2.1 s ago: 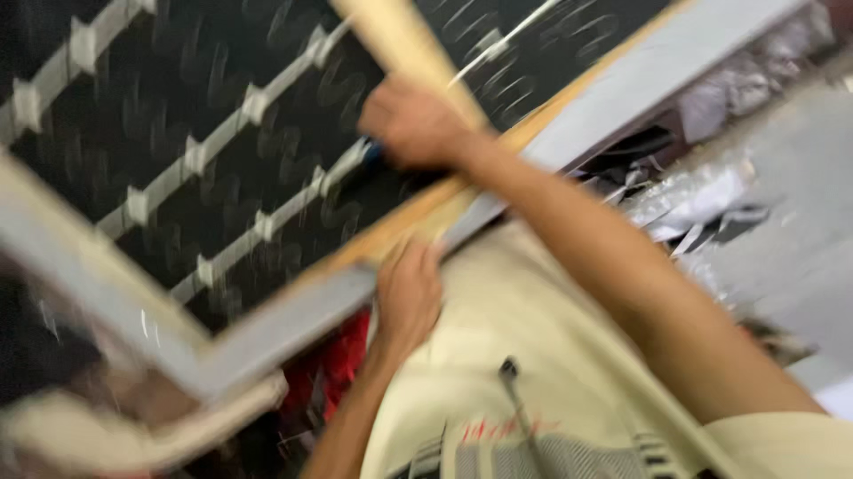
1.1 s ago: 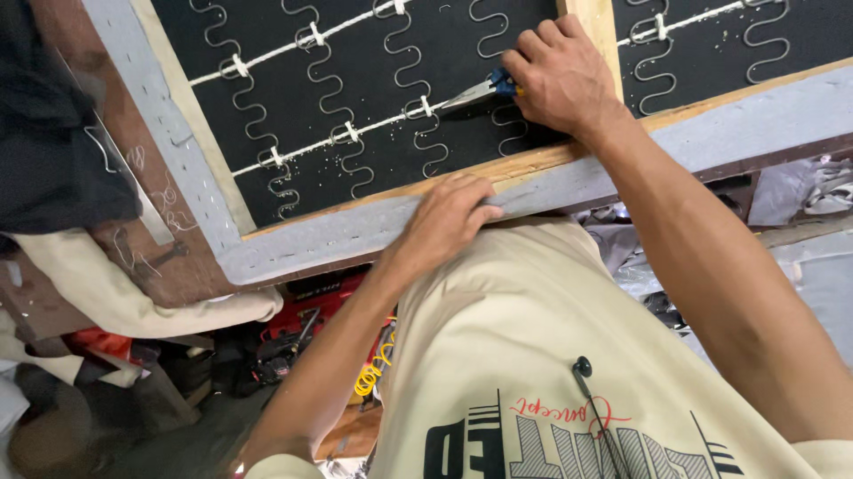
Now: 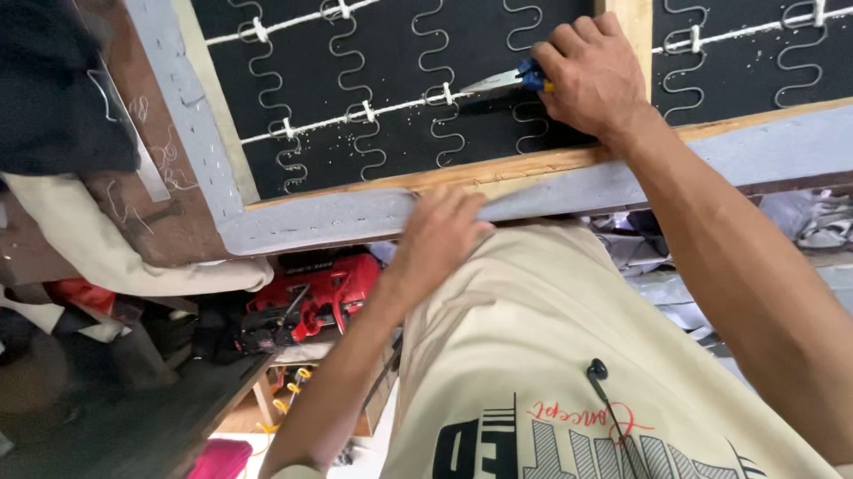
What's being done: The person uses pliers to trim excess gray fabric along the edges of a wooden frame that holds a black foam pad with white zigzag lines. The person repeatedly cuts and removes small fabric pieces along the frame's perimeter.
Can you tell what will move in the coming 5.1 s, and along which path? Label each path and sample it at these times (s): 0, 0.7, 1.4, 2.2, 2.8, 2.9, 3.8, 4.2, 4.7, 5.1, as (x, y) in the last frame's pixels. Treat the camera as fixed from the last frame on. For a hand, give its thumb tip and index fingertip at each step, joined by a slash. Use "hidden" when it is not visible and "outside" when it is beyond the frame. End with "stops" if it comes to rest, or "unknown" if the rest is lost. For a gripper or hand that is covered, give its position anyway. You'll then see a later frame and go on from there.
blue and yellow needle-nose pliers: (517, 77) (385, 90) (358, 101) (365, 101) (358, 108) (361, 112) (365, 105) (363, 107) (369, 104) (361, 107)
left hand: (490, 229)/(477, 205) (452, 212)/(438, 213) (412, 234)/(402, 225) (402, 250)/(387, 235) (425, 229)/(416, 228) (428, 230)/(417, 231) (426, 243)/(418, 226) (415, 243)/(412, 228) (421, 230)/(410, 228) (409, 235)/(397, 238)
right hand: (539, 92)/(540, 63) (396, 103)/(392, 71) (375, 117)/(363, 84) (378, 115)/(368, 86) (380, 116)/(365, 88) (381, 119)/(364, 90) (374, 115)/(368, 84) (375, 118)/(368, 90) (382, 115)/(372, 85) (375, 116)/(364, 84)

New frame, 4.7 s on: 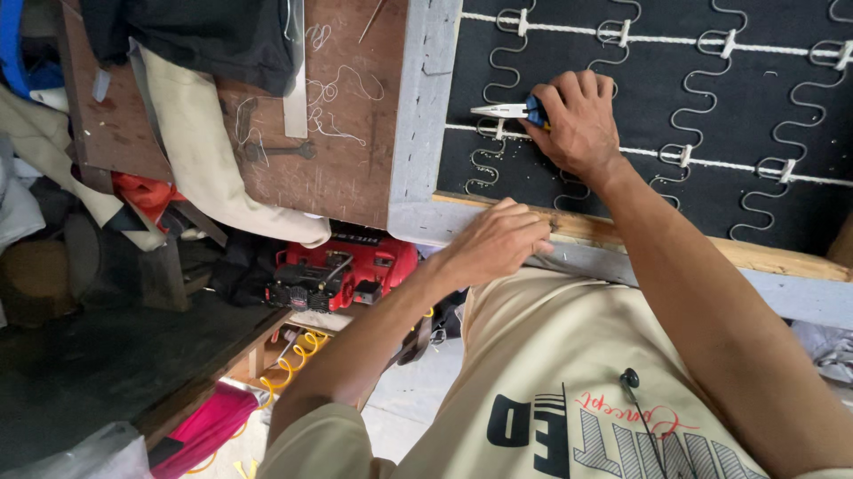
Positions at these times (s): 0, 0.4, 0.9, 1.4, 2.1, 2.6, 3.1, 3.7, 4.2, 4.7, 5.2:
blue and yellow needle-nose pliers: (521, 110) (511, 110) (538, 122) (591, 199) (567, 201) (560, 208) (554, 203) (546, 202) (597, 178) (572, 174) (564, 171)
left hand: (549, 248)/(536, 243) (540, 249)/(528, 248) (514, 256)/(524, 237) (514, 247)/(523, 227) (504, 241)/(501, 223) (502, 220)/(505, 207) (503, 214)/(504, 209) (506, 215)/(504, 211) (513, 211)/(513, 203) (505, 202)/(508, 198) (508, 203)/(509, 200)
right hand: (525, 125)/(537, 95) (518, 124)/(530, 91) (540, 142)/(553, 108) (603, 214)/(599, 189) (596, 211)/(578, 193) (603, 207)/(580, 195) (552, 226)/(576, 188) (545, 213)/(555, 179) (629, 188)/(618, 174) (613, 168)/(567, 160) (566, 193)/(584, 155)

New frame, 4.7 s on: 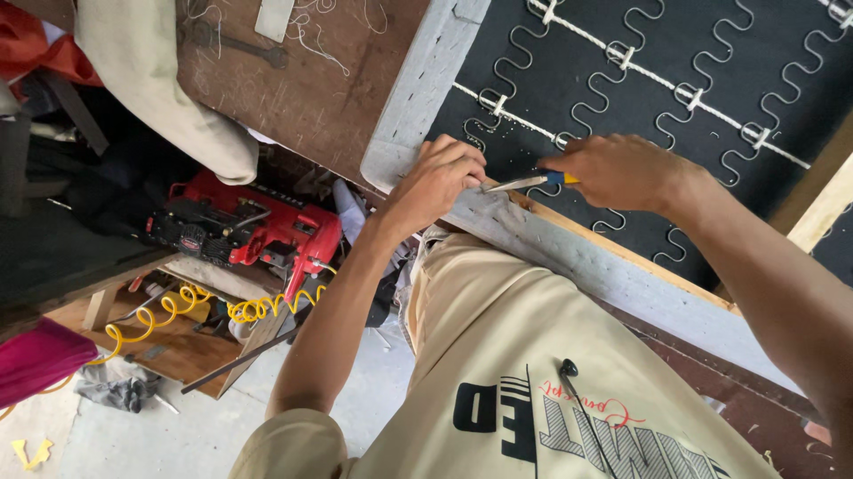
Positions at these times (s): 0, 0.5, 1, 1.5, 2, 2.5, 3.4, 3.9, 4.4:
blue and yellow needle-nose pliers: (541, 180) (534, 175) (558, 176) (526, 168) (517, 156) (525, 162) (531, 166) (560, 170) (544, 189)
right hand: (578, 186)/(541, 165) (532, 195)/(553, 167) (603, 180)/(563, 158) (559, 157)/(515, 153) (553, 146)/(502, 151) (537, 176)/(522, 154) (573, 163)/(556, 156) (584, 183)/(572, 174) (563, 207)/(577, 197)

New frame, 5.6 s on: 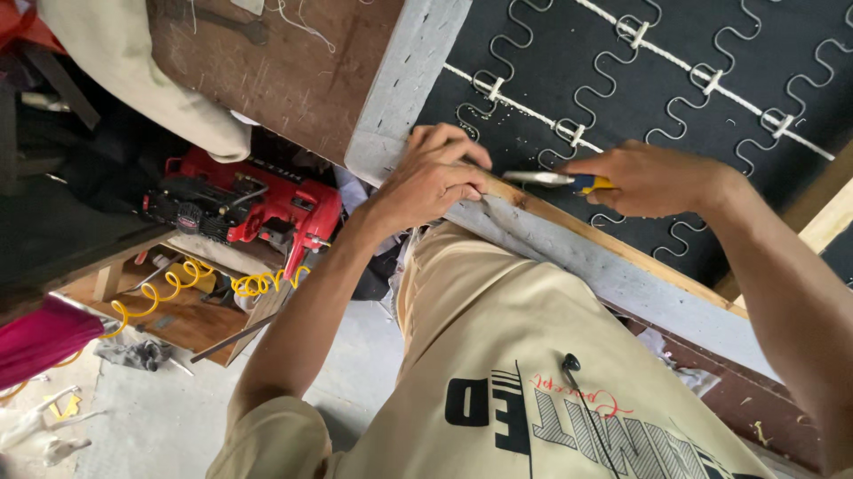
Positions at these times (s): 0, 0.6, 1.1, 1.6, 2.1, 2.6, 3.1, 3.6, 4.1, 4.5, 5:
blue and yellow needle-nose pliers: (562, 180) (557, 180) (539, 185) (575, 170) (553, 152) (527, 148) (503, 169) (508, 182) (504, 212) (491, 224) (546, 215)
left hand: (481, 201)/(486, 191) (510, 217)/(510, 207) (506, 208)/(499, 203) (522, 192)/(530, 170) (511, 176)/(516, 155) (482, 180)/(485, 160) (456, 193)/(452, 150) (457, 199)/(462, 158) (470, 45)/outside (476, 6)/outside (466, 22)/outside
right hand: (592, 201)/(562, 177) (571, 200)/(574, 198) (543, 191)/(564, 171) (585, 188)/(591, 156) (563, 161)/(575, 138) (536, 158)/(551, 138) (505, 186)/(519, 158) (553, 180)/(562, 168) (524, 236)/(537, 197) (537, 250)/(546, 222) (560, 240)/(566, 218)

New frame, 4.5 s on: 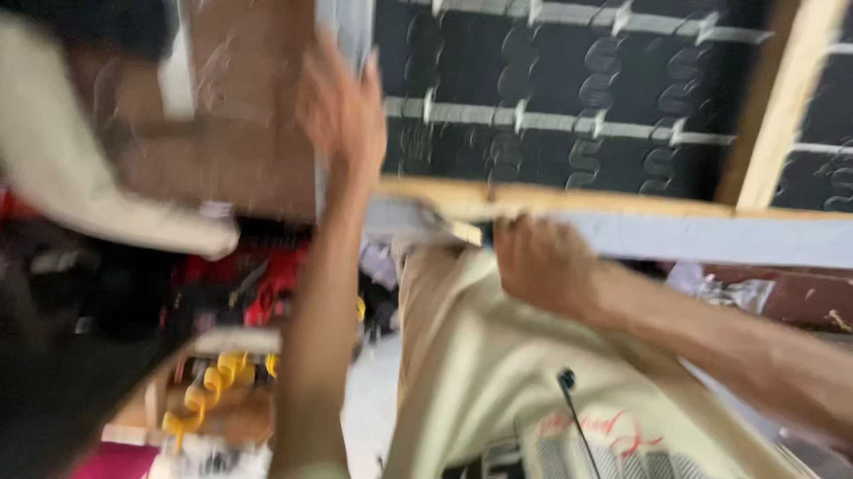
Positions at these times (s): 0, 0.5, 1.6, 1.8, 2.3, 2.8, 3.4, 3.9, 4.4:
blue and yellow needle-nose pliers: (475, 233) (522, 206) (474, 185) (474, 178) (451, 160) (432, 176) (451, 141) (438, 162) (421, 178)
left hand: (387, 53)/(333, 21) (385, 68)/(333, 38) (388, 64)/(364, 67) (384, 64)/(351, 54) (376, 62)/(345, 58) (373, 61)/(347, 56) (371, 122)/(358, 89) (369, 209)/(365, 198) (370, 209)/(365, 202)
right hand: (525, 240)/(523, 212) (543, 223)/(542, 200) (499, 191)/(478, 162) (514, 175)/(478, 161) (477, 165)/(477, 158) (462, 168)/(440, 154) (481, 145)/(458, 138) (471, 148)/(449, 152) (444, 153)/(432, 153)

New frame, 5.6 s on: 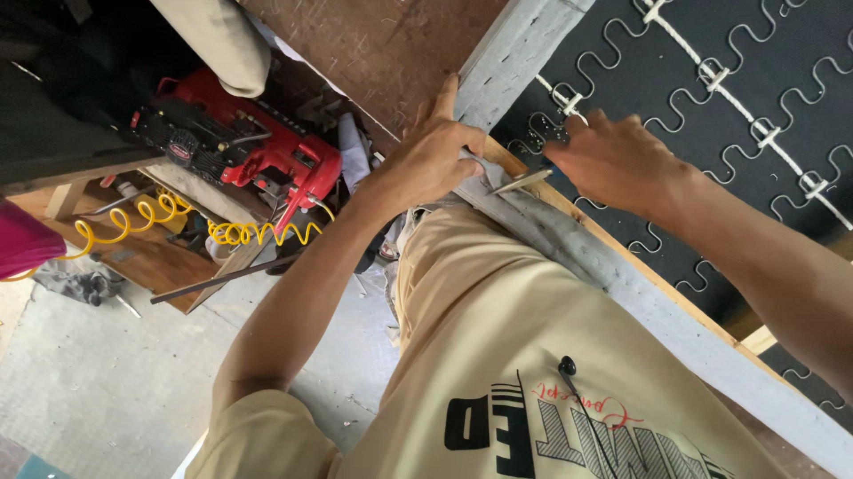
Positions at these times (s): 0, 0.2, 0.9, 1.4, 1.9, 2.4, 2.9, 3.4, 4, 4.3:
blue and yellow needle-nose pliers: (538, 176) (537, 174) (556, 164) (548, 169) (547, 176) (560, 170) (574, 178) (557, 177) stops
left hand: (478, 174)/(478, 157) (477, 174)/(477, 157) (489, 182)/(497, 161) (503, 176)/(501, 164) (508, 187)/(497, 171) (500, 192)/(506, 177) (509, 187)/(508, 178) (513, 187)/(516, 179) (515, 199)/(518, 175) (507, 188)/(513, 174)
right hand: (587, 167)/(573, 159) (565, 171)/(552, 149) (607, 157)/(585, 138) (577, 167)/(566, 146) (572, 176)/(550, 148) (615, 167)/(591, 143) (625, 178)/(597, 149) (592, 179)/(581, 152) (583, 170)/(560, 145) (601, 167)/(575, 144)

